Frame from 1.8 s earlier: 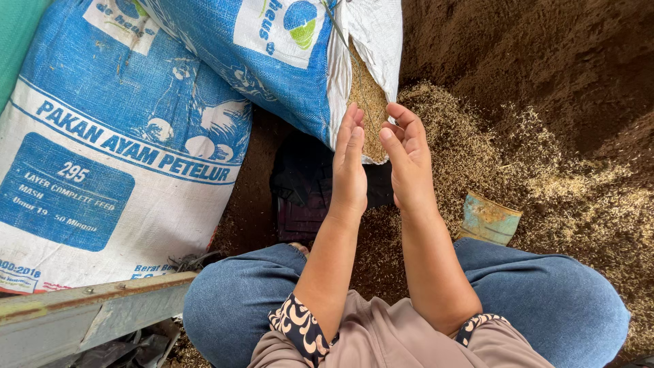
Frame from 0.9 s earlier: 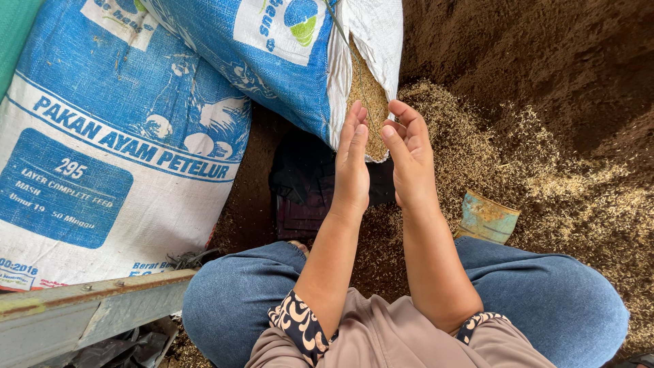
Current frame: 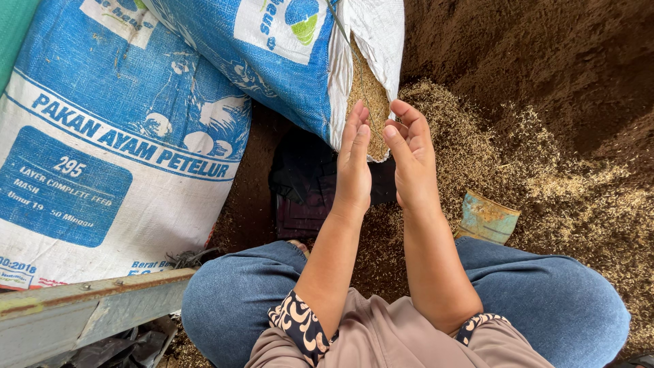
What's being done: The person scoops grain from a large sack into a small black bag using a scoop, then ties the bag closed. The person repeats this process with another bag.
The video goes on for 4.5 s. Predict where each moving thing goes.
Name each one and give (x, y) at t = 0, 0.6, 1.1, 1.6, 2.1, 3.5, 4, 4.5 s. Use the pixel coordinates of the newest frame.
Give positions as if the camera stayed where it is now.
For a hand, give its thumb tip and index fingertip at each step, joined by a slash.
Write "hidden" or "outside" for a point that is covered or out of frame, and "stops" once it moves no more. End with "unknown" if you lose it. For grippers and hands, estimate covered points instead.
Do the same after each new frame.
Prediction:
small black plastic bag: hidden hidden hidden (373, 182) (422, 191) (581, 266) stops
small black plastic bag: hidden hidden hidden hidden hidden (316, 183) (317, 182) (351, 190)
left hand: (362, 127)/(361, 103) (363, 128)/(361, 105) (318, 145)/(326, 140) (332, 174)/(334, 175) (340, 179)/(342, 182) (319, 199)/(299, 184) (309, 194)/(308, 186) (367, 201)/(365, 202)
right hand: (387, 130)/(395, 105) (387, 131)/(394, 105) (343, 178)/(339, 178) (344, 191)/(356, 155) (404, 205)/(395, 201) (325, 190)/(328, 191) (337, 195)/(338, 197) (357, 186)/(358, 178)

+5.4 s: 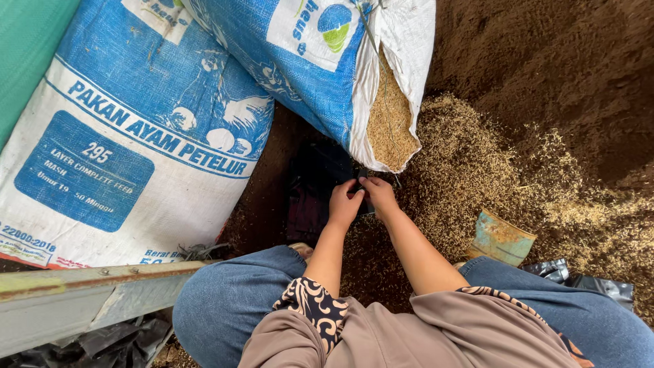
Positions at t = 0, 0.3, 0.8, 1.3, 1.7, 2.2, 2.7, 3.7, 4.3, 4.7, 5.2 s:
worn teal and yellow plastic scoop: (501, 239) (501, 239) (501, 239) (501, 239) (501, 239) (501, 239) (501, 239) (501, 239) (501, 247) (502, 248) (609, 292)
small black plastic bag: (359, 192) (361, 198) (379, 203) (391, 211) (395, 215) (414, 203) (424, 208) (407, 218) (441, 202) stops
left hand: (362, 191)/(354, 180) (366, 198)/(357, 186) (375, 204)/(374, 198) (382, 209)/(375, 208) (355, 202)/(354, 195) (398, 192)/(396, 188) (421, 219)/(423, 217) (388, 214)/(388, 204) (419, 212)/(426, 208) stops
right hand: (361, 177)/(358, 181) (364, 189)/(362, 186) (379, 192)/(379, 191) (389, 210)/(408, 202) (438, 225)/(439, 221) (428, 191)/(429, 186) (411, 201)/(412, 197) (421, 214)/(416, 212) (493, 229)/(518, 212) (495, 234)/(518, 223) (569, 286)/(632, 289)

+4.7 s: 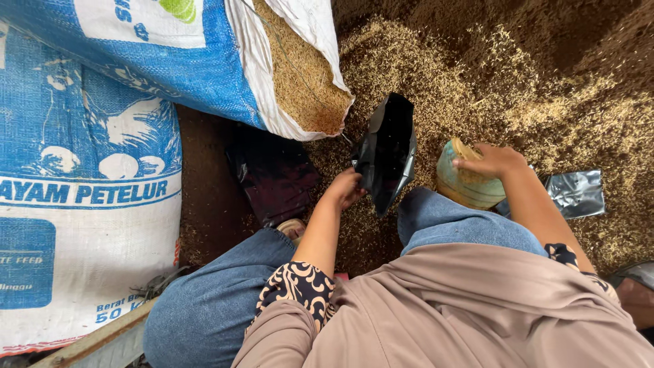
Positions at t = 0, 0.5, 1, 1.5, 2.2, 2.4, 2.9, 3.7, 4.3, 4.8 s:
worn teal and yellow plastic scoop: (466, 176) (576, 189) (429, 148) (416, 134) stops
small black plastic bag: (387, 151) (383, 151) (374, 149) (373, 153) (371, 165) (377, 178) (351, 178) (361, 195) (364, 196) (366, 193)
left hand: (367, 170)/(372, 164) (363, 168)/(369, 163) (353, 169)/(360, 163) (351, 167)/(353, 157) (329, 161)/(332, 155) (330, 161)/(331, 158) (334, 199)/(333, 194) (329, 184)/(322, 185) (336, 180)/(330, 177) (331, 180)/(327, 183)
right hand: (454, 166)/(476, 145) (537, 195)/(597, 180) (431, 141)/(451, 139) (360, 144)/(379, 141) (382, 131)/(370, 145) (365, 155)/(360, 160) (331, 175)/(329, 178) (331, 191)/(331, 188) (341, 196)/(342, 190) (343, 177)/(343, 168)

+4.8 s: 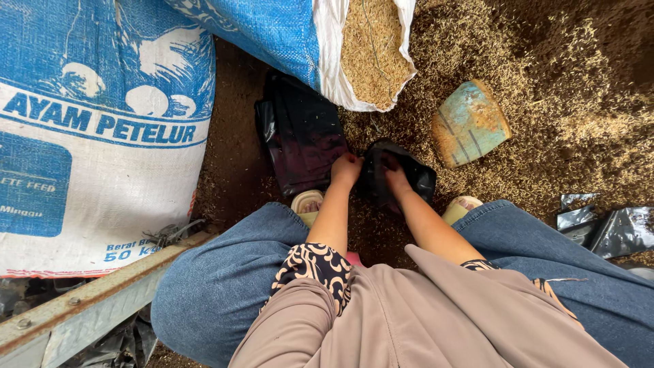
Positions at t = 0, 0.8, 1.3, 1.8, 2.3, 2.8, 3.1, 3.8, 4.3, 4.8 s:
worn teal and yellow plastic scoop: (470, 124) (470, 124) (470, 124) (470, 124) (470, 124) (466, 128) (459, 134) (431, 182) (472, 73) (502, 103)
small black plastic bag: (399, 176) (400, 183) (425, 149) (420, 152) (409, 166) (395, 166) (394, 168) (389, 165) (381, 168) (401, 171)
left hand: (363, 155)/(357, 158) (359, 149)/(355, 153) (390, 139)/(388, 125) (386, 120)/(388, 108) (393, 124)/(394, 118) (398, 117)/(395, 114) (396, 119)/(390, 117) (388, 105)/(384, 109) (377, 117)/(374, 119) (392, 127)/(392, 123)
right hand: (378, 155)/(378, 145) (386, 155)/(378, 159) (409, 121)/(399, 122) (428, 118)/(411, 118) (499, 95)/(521, 94) (472, 111)/(484, 118) (472, 114)/(484, 117) (405, 176)/(414, 137) (473, 114)/(484, 53) (512, 127)/(510, 80)

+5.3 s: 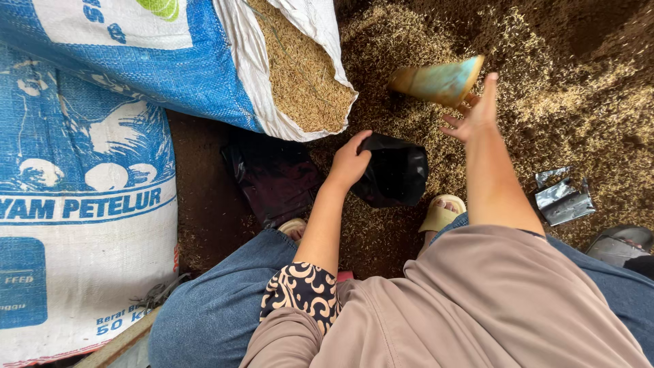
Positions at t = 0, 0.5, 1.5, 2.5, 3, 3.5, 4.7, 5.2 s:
worn teal and yellow plastic scoop: (439, 82) (404, 134) (388, 66) (405, 32) (376, 68) (389, 108) (403, 72) (445, 79)
small black plastic bag: (391, 171) (374, 192) (371, 181) (369, 188) (349, 196) (339, 200) (347, 195) (381, 160)
left hand: (367, 151)/(368, 129) (365, 155)/(372, 142) (358, 147)/(368, 139) (359, 165)/(369, 153) (336, 169)/(350, 156) (321, 173)/(331, 158) (330, 168)/(340, 156) (349, 148)/(353, 123)
right hand: (488, 79)/(466, 94) (411, 136)/(423, 130) (400, 95)/(375, 67) (405, 56)/(416, 2) (387, 79)/(362, 44) (392, 116)/(396, 74) (417, 70)/(425, 31) (462, 77)/(484, 44)

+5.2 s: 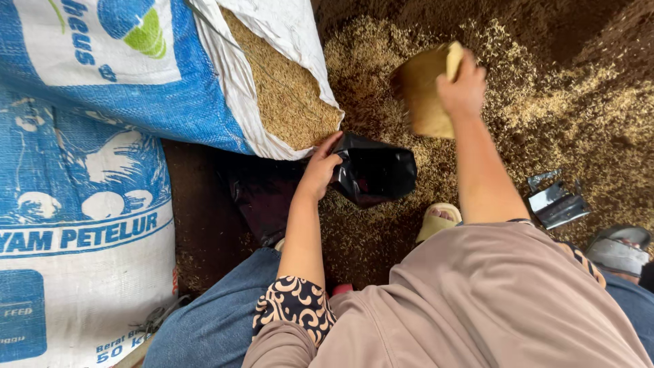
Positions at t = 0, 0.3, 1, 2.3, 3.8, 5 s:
worn teal and yellow plastic scoop: (429, 90) (475, 132) (414, 124) (439, 131) (379, 63) (385, 134)
small black plastic bag: (373, 171) (362, 178) (371, 183) (390, 164) (376, 159) (376, 171)
left hand: (340, 161)/(343, 136) (331, 160)/(339, 135) (351, 156)/(356, 147) (385, 130)/(384, 123) (354, 156)/(356, 140) (337, 145)/(335, 133)
right hand: (446, 86)/(465, 53) (491, 121)/(522, 112) (434, 113)/(428, 116) (445, 95)/(464, 101) (378, 50)/(376, 33) (393, 138)/(404, 86)

